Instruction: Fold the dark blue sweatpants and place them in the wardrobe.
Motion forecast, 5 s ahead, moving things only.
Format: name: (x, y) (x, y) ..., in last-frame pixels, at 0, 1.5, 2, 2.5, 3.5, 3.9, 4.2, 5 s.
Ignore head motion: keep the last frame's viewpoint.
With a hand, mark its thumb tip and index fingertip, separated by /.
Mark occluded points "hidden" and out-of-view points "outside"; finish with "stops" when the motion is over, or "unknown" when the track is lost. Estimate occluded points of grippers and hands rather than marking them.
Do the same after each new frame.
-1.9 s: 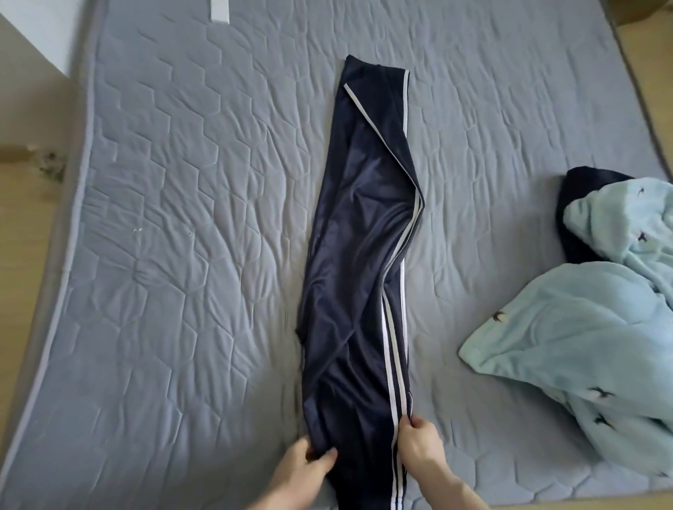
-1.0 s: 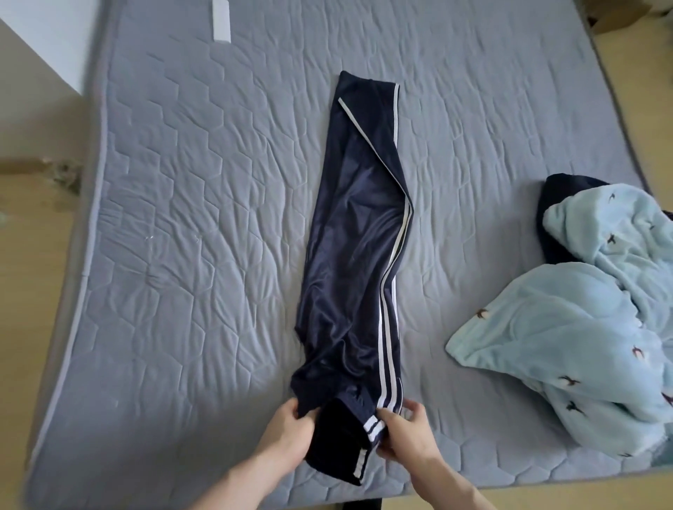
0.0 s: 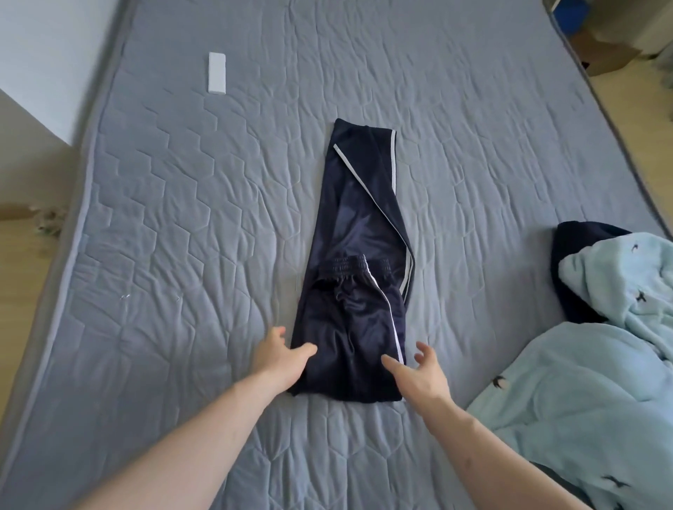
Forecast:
dark blue sweatpants with white stripes: (352, 284) (341, 441) (349, 354) (357, 346) (387, 414) outside hidden hidden
left hand: (314, 344)/(282, 327) (281, 487)/(277, 461) (310, 295)/(297, 297) (336, 399)/(317, 396) (356, 383)/(341, 372) outside unknown
right hand: (383, 354)/(416, 341) outside/(399, 491) (408, 317)/(421, 321) (366, 406)/(382, 417) (440, 426)/(448, 413) outside/(496, 479) unknown

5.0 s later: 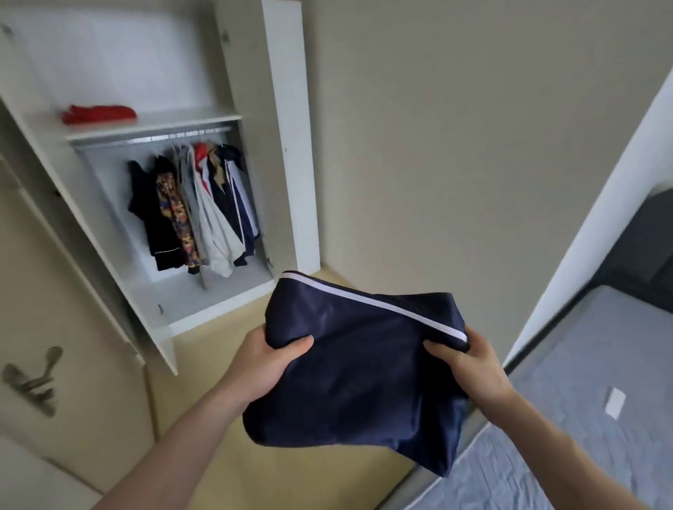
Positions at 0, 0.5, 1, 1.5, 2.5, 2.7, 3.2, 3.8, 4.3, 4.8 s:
dark blue sweatpants with white stripes: (360, 370) (270, 211) (207, 148) (177, 116) (179, 101) (178, 100) (175, 107) (170, 102) (165, 100) (162, 96)
left hand: (314, 339)/(310, 331) (235, 193)/(227, 191) (172, 131)/(165, 130) (147, 100)/(142, 99) (157, 89)/(153, 93) (157, 89)/(153, 94) (154, 100)/(141, 100) (167, 113)/(165, 108) (165, 110)/(160, 106) (168, 114)/(167, 106)
right hand: (426, 346)/(428, 332) (319, 197)/(317, 188) (245, 132)/(242, 124) (211, 101)/(209, 95) (199, 85)/(198, 83) (197, 86)/(196, 85) (188, 92)/(195, 88) (185, 109)/(183, 103) (182, 109)/(183, 103) (179, 114)/(185, 107)

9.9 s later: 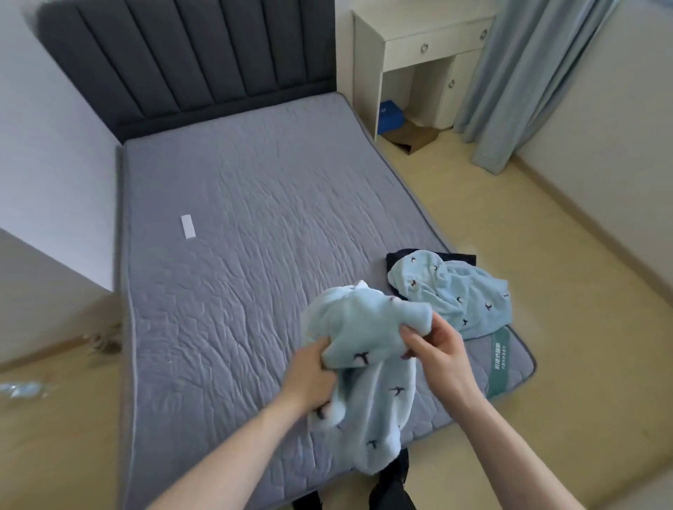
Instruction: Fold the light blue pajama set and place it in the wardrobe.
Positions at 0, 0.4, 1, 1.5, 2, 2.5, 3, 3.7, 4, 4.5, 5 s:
light blue fleece pajama top: (366, 363) (279, 366) (287, 329) (298, 382) (276, 341) (292, 343) (218, 422) (249, 363) (234, 266) (201, 180) (282, 344)
left hand: (333, 364)/(345, 353) (211, 266)/(233, 281) outside outside/(239, 426) (270, 464)/(218, 381) (147, 326)/(166, 341) (183, 417)/(201, 374) (103, 345)/(121, 340) (59, 177)/(68, 165) outside (237, 422)/(222, 430)
right hand: (401, 327)/(395, 316) (331, 360)/(344, 313) (282, 298)/(291, 311) (233, 272)/(223, 298) (249, 261)/(214, 284) (301, 284)/(297, 279) (184, 449)/(191, 388) (310, 296)/(297, 305) (306, 139)/(289, 128) (285, 88)/(255, 80) (333, 372)/(321, 371)

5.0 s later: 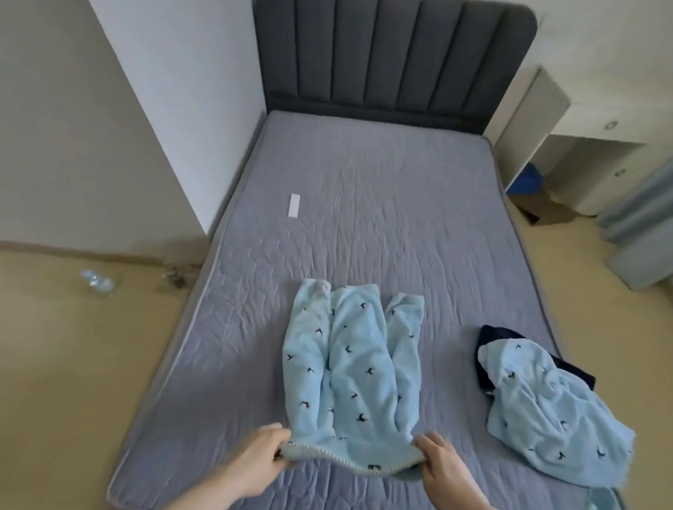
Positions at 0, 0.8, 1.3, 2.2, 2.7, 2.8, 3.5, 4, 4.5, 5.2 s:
light blue fleece pajama top: (355, 379) (351, 383) (352, 378) (340, 386) (340, 387) (339, 386) (378, 376) (386, 364) (367, 394) (367, 395)
left hand: (294, 454)/(280, 458) (309, 349)/(292, 345) (270, 337)/(268, 336) (266, 349)/(259, 355) (255, 359)/(250, 367) (260, 356)/(253, 366) (357, 333)/(357, 333) (451, 333)/(437, 323) (348, 456)/(325, 437) outside
right hand: (423, 458)/(406, 447) (397, 372)/(416, 368) (435, 372)/(433, 371) (411, 349)/(417, 354) (398, 397)/(412, 396) (396, 401)/(409, 398) (429, 415)/(436, 394) (448, 430)/(452, 412) (413, 456)/(415, 442) (387, 469)/(393, 473)

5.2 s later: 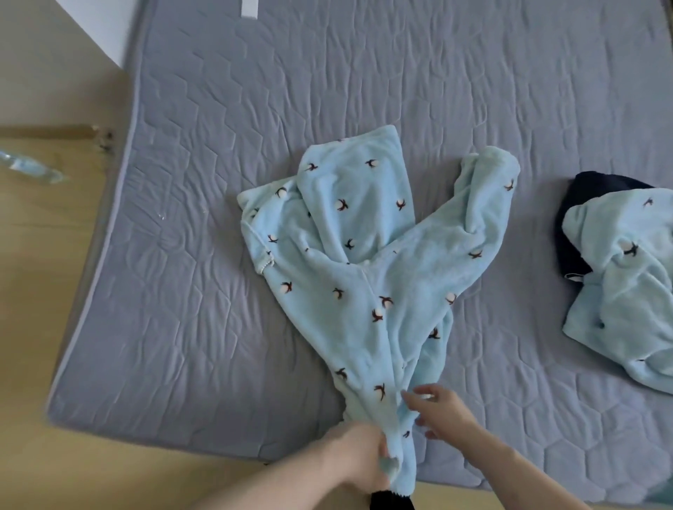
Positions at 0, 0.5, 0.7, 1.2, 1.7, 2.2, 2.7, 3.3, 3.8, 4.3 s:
light blue fleece pajama top: (373, 289) (374, 292) (376, 287) (378, 285) (378, 279) (341, 267) (342, 273) (340, 281) (337, 285) (337, 287)
left hand: (388, 459)/(382, 452) (322, 278)/(315, 271) (337, 262)/(324, 248) (335, 299)/(317, 264) (289, 223)/(271, 219) (269, 211)/(270, 222) (289, 184)/(281, 184) (371, 422)/(347, 423) (285, 421)/(289, 418) (326, 418)/(309, 407)
right hand: (402, 393)/(413, 395) (405, 422)/(405, 421) (398, 433)/(411, 436) (473, 236)/(517, 259) (482, 239)/(488, 224) (316, 315)/(308, 277) (388, 344)/(397, 326) (397, 382)/(422, 369) (401, 421)/(385, 379) (377, 383)/(400, 387)

